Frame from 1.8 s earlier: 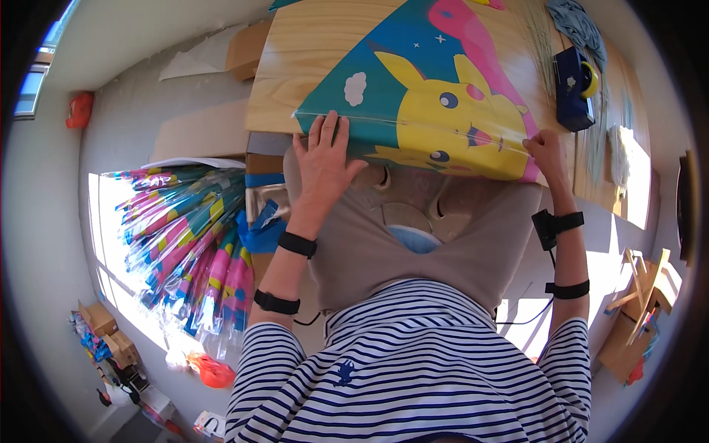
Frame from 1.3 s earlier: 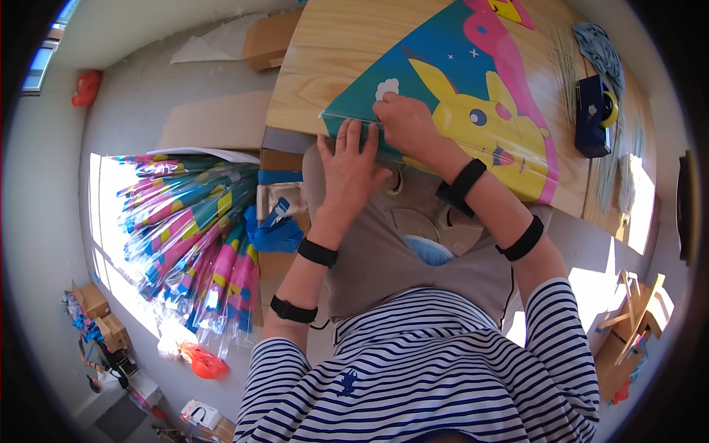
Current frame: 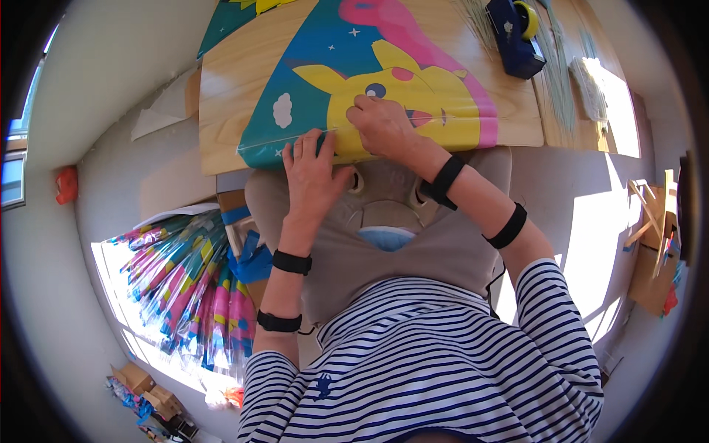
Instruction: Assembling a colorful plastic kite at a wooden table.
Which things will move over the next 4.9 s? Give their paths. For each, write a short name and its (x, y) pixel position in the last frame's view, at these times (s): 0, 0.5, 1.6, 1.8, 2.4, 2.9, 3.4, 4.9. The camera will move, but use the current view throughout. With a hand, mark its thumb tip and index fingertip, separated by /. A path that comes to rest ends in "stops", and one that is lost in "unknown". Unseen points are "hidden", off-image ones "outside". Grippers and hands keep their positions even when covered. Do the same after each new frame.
Pikachu plastic kite: (360, 91) (364, 98) (372, 95) (372, 95) (373, 94) (380, 93) (382, 93) (369, 99)
piece of clear tape: hidden hidden hidden hidden (528, 68) (528, 68) (526, 82) (444, 118)
left hand: (345, 171)/(331, 136) (342, 174)/(331, 136) (361, 185)/(356, 159) (361, 186)/(356, 162) (362, 187)/(358, 163) (370, 191)/(366, 167) (370, 184)/(367, 161) (444, 163)/(448, 135)
right hand: (360, 126)/(360, 124) (384, 128)/(381, 123) (530, 48)/(529, 52) (529, 48)/(528, 53) (532, 74)/(526, 74) (532, 73)/(528, 73) (520, 86)/(523, 88) (457, 117)/(456, 120)

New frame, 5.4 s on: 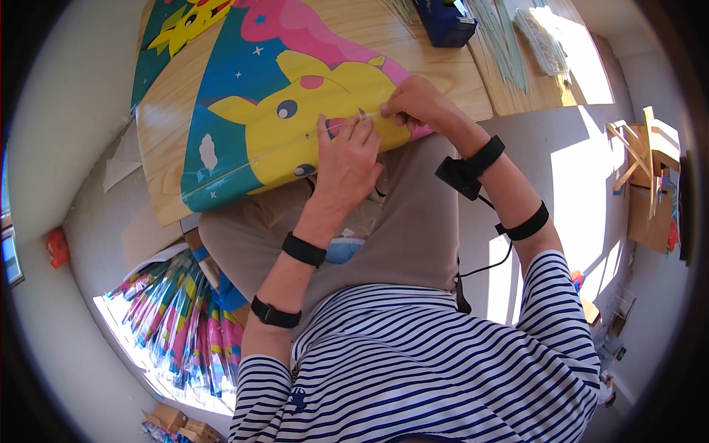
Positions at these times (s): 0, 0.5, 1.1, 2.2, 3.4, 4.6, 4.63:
Pikachu plastic kite: (286, 115) (286, 115) (286, 115) (276, 118) (278, 123) (223, 207) (223, 208)
left hand: (377, 164)/(375, 136) (379, 164)/(378, 134) (363, 175)/(357, 156) (200, 202)/(202, 210) (182, 187)/(178, 183) (143, 218)/(147, 202) (142, 218)/(147, 202)
right hand: (384, 109)/(389, 116) (391, 98)/(395, 99) (376, 110)/(371, 109) (384, 104)/(386, 98) (384, 100)/(385, 92) (169, 195)/(168, 188) (169, 196)/(168, 189)

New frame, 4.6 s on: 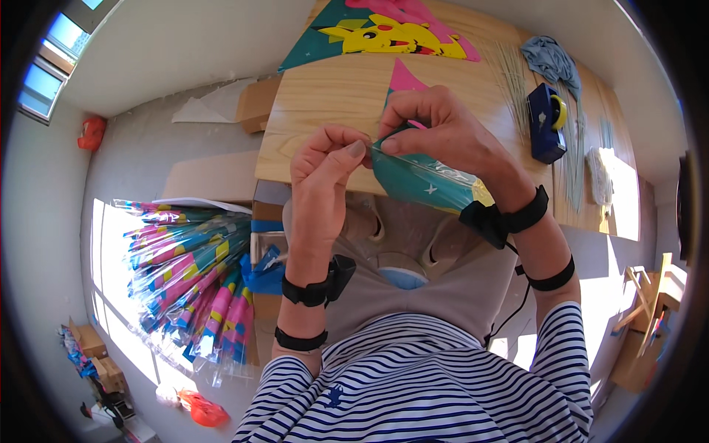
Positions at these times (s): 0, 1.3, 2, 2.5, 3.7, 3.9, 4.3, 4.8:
Pikachu plastic kite: (438, 179) (434, 188) (436, 190) (439, 204) (505, 165) (507, 158) (504, 145) (467, 193)
left hand: (353, 144)/(362, 138) (368, 156)/(361, 152) (366, 155)/(372, 160) (388, 166)/(394, 125) (470, 92)/(457, 93) (465, 95)/(453, 93) (459, 98)/(450, 95) (433, 100)/(422, 98)

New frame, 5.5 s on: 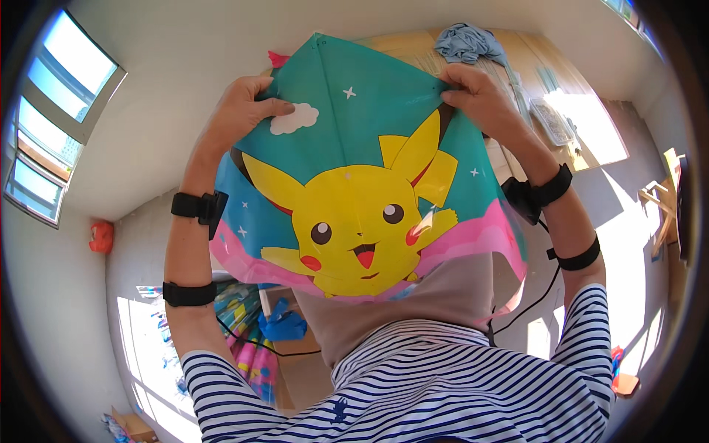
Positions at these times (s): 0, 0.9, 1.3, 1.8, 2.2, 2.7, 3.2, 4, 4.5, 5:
Pikachu plastic kite: (354, 183) (378, 238) (386, 229) (385, 233) (386, 232) (387, 232) (388, 232) (378, 237) (386, 220) (404, 187)
piece of clear tape: hidden hidden hidden hidden (486, 120) (486, 122) (485, 124) (487, 126) (496, 139) hidden
left hand: (289, 105)/(286, 104) (331, 168)/(325, 158) (386, 222)/(389, 190) (385, 225)/(389, 190) (385, 224)/(389, 190) (384, 225)/(389, 190) (386, 225)/(389, 191) (346, 154)/(343, 151) (366, 134)/(364, 135) (398, 108)/(396, 96)
right hand: (445, 98)/(442, 89) (500, 133)/(502, 132) (487, 109)/(488, 111) (490, 113)/(489, 119) (491, 124)/(489, 127) (488, 124)/(485, 126) (488, 126)/(485, 128) (489, 128)/(486, 130) (492, 145)/(490, 148) (448, 88)/(452, 89)

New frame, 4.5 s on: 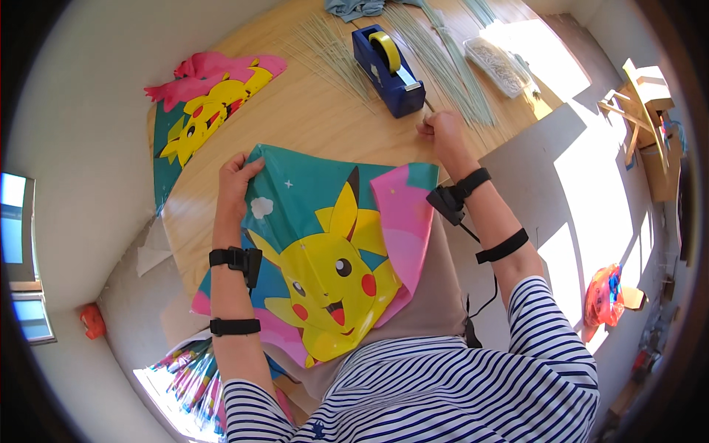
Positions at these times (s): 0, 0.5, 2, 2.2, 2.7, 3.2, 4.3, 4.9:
Pikachu plastic kite: (321, 253) (315, 253) (309, 288) (309, 288) (311, 288) (315, 296) (314, 303) (314, 304)
piece of clear tape: (429, 106) hidden (273, 133) (272, 135) (275, 127) (268, 166) (259, 176) (266, 169)
left hand: (264, 161)/(262, 161) (271, 150)/(264, 131) (280, 167)/(274, 147) (278, 163)/(274, 148) (282, 166)/(285, 167) (264, 184)/(267, 187) (255, 197)/(254, 189) (264, 201)/(265, 185)
right hand: (425, 115)/(424, 119) (331, 98)/(338, 97) (273, 127)/(251, 112) (273, 135)/(250, 113) (281, 126)/(271, 105) (279, 145)/(250, 91) (256, 165)/(243, 153) (246, 142)/(258, 142)

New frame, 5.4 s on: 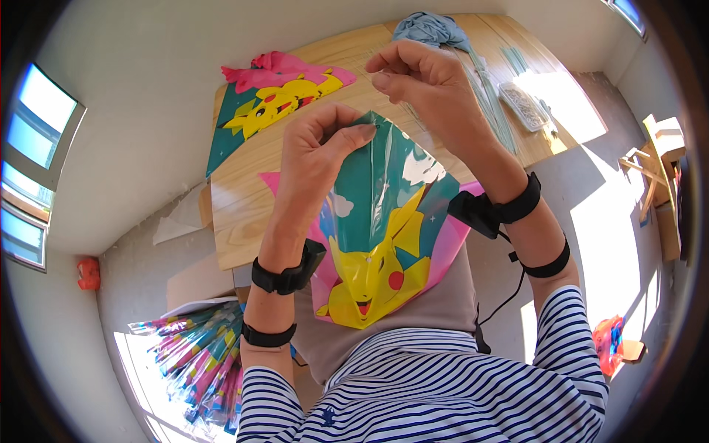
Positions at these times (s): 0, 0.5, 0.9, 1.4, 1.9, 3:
left hand: (367, 130)/(369, 126) (370, 129)/(372, 128) (367, 124)/(364, 121) (354, 112)/(352, 110) (342, 112)/(339, 98) (340, 119)/(341, 97)
right hand: (376, 77)/(376, 76) (378, 109)/(379, 104) (380, 109)/(381, 108) (373, 110)/(366, 109) (362, 111)/(363, 115) (354, 131)/(356, 129)

